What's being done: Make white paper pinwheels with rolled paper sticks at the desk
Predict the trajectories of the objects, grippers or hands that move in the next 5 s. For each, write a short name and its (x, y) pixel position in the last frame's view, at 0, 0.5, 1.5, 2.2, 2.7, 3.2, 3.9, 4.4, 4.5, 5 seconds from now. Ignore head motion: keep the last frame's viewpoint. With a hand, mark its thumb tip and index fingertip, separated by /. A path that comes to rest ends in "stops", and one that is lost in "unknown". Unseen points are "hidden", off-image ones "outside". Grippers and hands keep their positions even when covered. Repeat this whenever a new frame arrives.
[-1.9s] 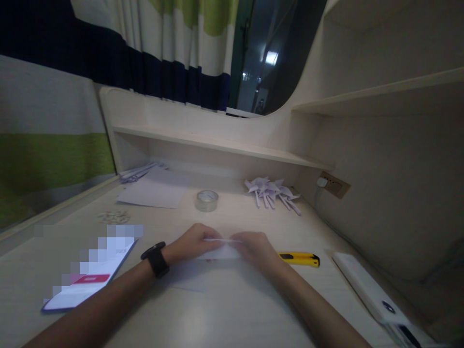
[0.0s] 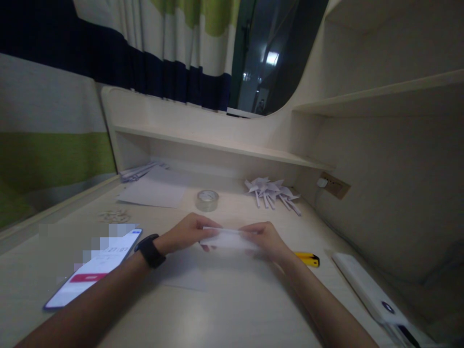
left hand: (222, 232)/(225, 232) (222, 226)/(226, 226) (220, 236)/(223, 233) (221, 233)/(223, 229) (221, 232)/(223, 231) (219, 239)/(222, 233) (222, 236)/(222, 232) (221, 240)/(222, 238) (222, 240)/(225, 238) (222, 246)/(227, 246)
right hand: (242, 234)/(238, 232) (245, 230)/(240, 227) (241, 232)/(240, 229) (241, 231)/(238, 230) (240, 235)/(239, 230) (238, 236)/(236, 233) (237, 234)/(237, 232) (240, 238)/(231, 235) (240, 238)/(230, 236) (235, 244)/(225, 243)

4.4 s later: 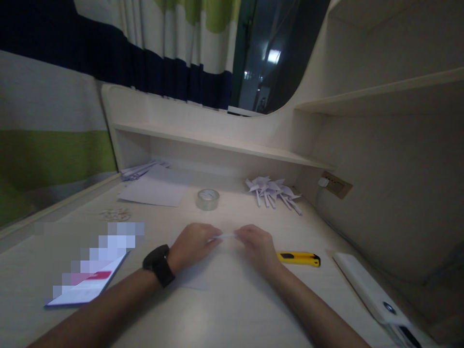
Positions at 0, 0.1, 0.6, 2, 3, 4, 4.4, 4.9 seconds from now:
white paper sheet rolled into a stick: (227, 236) (228, 236) (229, 239) (208, 212) (189, 191) (195, 194) (188, 189) (180, 189)
yellow utility knife: (297, 258) (297, 258) (297, 258) (264, 217) (218, 193) (227, 192) (212, 185) (210, 187)
left hand: (221, 239)/(223, 237) (222, 239)/(225, 237) (222, 245)/(227, 245) (201, 213)/(200, 214) (192, 195)/(189, 201) (193, 196)/(190, 201) (191, 194)/(190, 201) (187, 194)/(187, 200)
right hand: (240, 237)/(231, 235) (240, 238)/(230, 235) (236, 244)/(225, 242) (265, 228)/(265, 224) (218, 201)/(223, 202) (208, 196)/(215, 195) (201, 198)/(205, 191) (202, 198)/(203, 193)

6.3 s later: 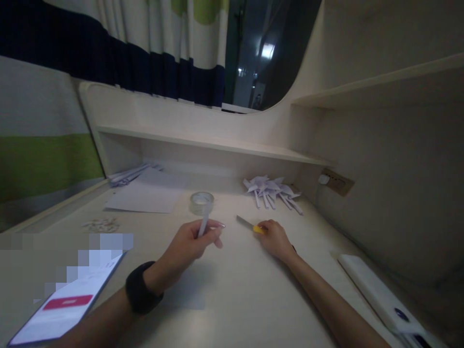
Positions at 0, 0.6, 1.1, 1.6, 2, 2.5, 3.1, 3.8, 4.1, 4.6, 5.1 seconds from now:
white paper sheet rolled into a stick: (203, 226) (211, 240) (213, 240) (217, 238) (221, 243) (223, 246) (221, 258) (222, 263) (223, 265) (225, 265) (226, 268)
yellow utility knife: (260, 230) (267, 237) stops
left hand: (222, 228)/(223, 229) (225, 247)/(231, 242) (227, 250)/(233, 247) (215, 246)/(221, 234) (219, 252)/(225, 233) (218, 248)/(220, 258) (219, 257)/(218, 272) (220, 262)/(217, 275) (220, 264)/(216, 276) (223, 265)/(224, 270) (217, 269)/(220, 272)
right hand: (257, 233)/(257, 228) (227, 239)/(230, 241) (236, 238)/(235, 243) (239, 238)/(245, 219) (232, 239)/(244, 217) (238, 241)/(240, 235) (230, 259)/(229, 257) (227, 265)/(228, 259) (227, 266)/(228, 259) (227, 265)/(228, 258) (227, 272)/(229, 263)

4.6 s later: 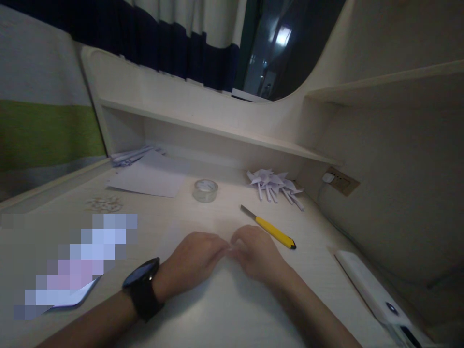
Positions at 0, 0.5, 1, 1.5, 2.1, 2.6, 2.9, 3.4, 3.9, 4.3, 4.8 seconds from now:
white paper sheet rolled into a stick: (229, 251) (230, 255) (230, 255) (231, 245) (232, 233) (241, 234) (239, 235) (243, 233) (238, 235) (234, 216) (228, 211)
left hand: (228, 252)/(227, 256) (221, 255)/(224, 258) (221, 256)/(225, 259) (224, 246)/(226, 248) (220, 238)/(217, 243) (237, 249)/(231, 247) (233, 255)/(229, 251) (244, 234)/(240, 243) (238, 232)/(238, 243) (224, 216)/(221, 199) (213, 198)/(211, 201)
right hand: (231, 252)/(232, 245) (230, 258)/(233, 250) (232, 259)/(234, 262) (235, 248)/(234, 249) (246, 228)/(245, 228) (246, 227)/(245, 227) (258, 215)/(250, 220) (248, 220)/(249, 225) (242, 229)/(239, 235) (251, 217)/(249, 220) (249, 219)/(246, 218)

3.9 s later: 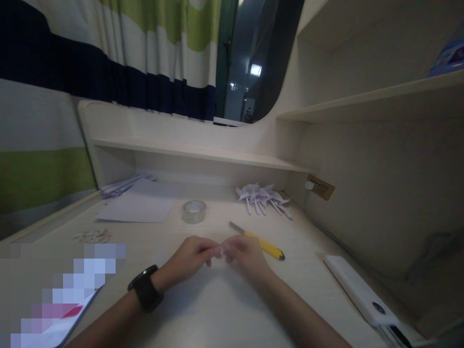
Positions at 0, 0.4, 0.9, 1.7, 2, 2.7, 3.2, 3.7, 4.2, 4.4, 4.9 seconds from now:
white paper sheet rolled into a stick: (222, 251) (218, 233) (212, 229) (205, 234) (204, 235) (211, 235) (210, 235) (208, 239) (206, 236) (204, 235) (220, 242)
left hand: (222, 249)/(223, 259) (207, 235)/(205, 218) (194, 218)/(195, 222) (210, 232)/(208, 244) (211, 232)/(210, 242) (216, 241)/(215, 252) (218, 250)/(215, 260) (219, 253)/(219, 255) (219, 248)/(217, 252) (217, 244)/(215, 248) (217, 240)/(209, 247)
right hand: (224, 245)/(222, 252) (232, 232)/(232, 235) (231, 234)/(231, 234) (223, 247)/(219, 251) (215, 255)/(216, 262) (210, 265)/(213, 276) (211, 264)/(215, 275) (216, 261)/(217, 272) (217, 262)/(220, 268) (221, 261)/(217, 251) (232, 243)/(228, 247)

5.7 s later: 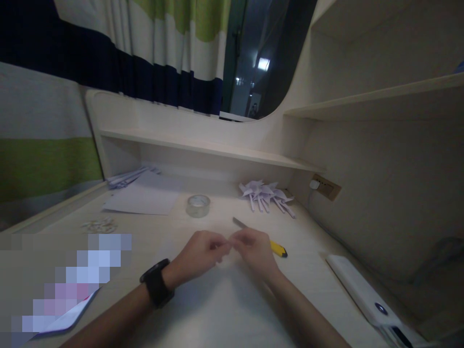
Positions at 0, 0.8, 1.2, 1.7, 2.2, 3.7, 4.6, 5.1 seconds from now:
white paper sheet rolled into a stick: (228, 244) (227, 247) (216, 243) (206, 236) (196, 219) (201, 225) stops
yellow utility knife: (274, 246) (274, 246) (274, 246) (252, 232) (236, 229) (231, 235) stops
left hand: (231, 245)/(229, 256) (230, 249)/(227, 261) (228, 240)/(226, 249) (215, 223)/(218, 230) (209, 214)/(211, 215) (212, 217)/(213, 216) (210, 218)/(213, 216) (208, 220)/(213, 216)
right hand: (233, 241)/(230, 243) (231, 242)/(228, 246) (243, 227)/(240, 227) (252, 233)/(256, 234) (240, 232)/(238, 218) (232, 246)/(225, 225) stops

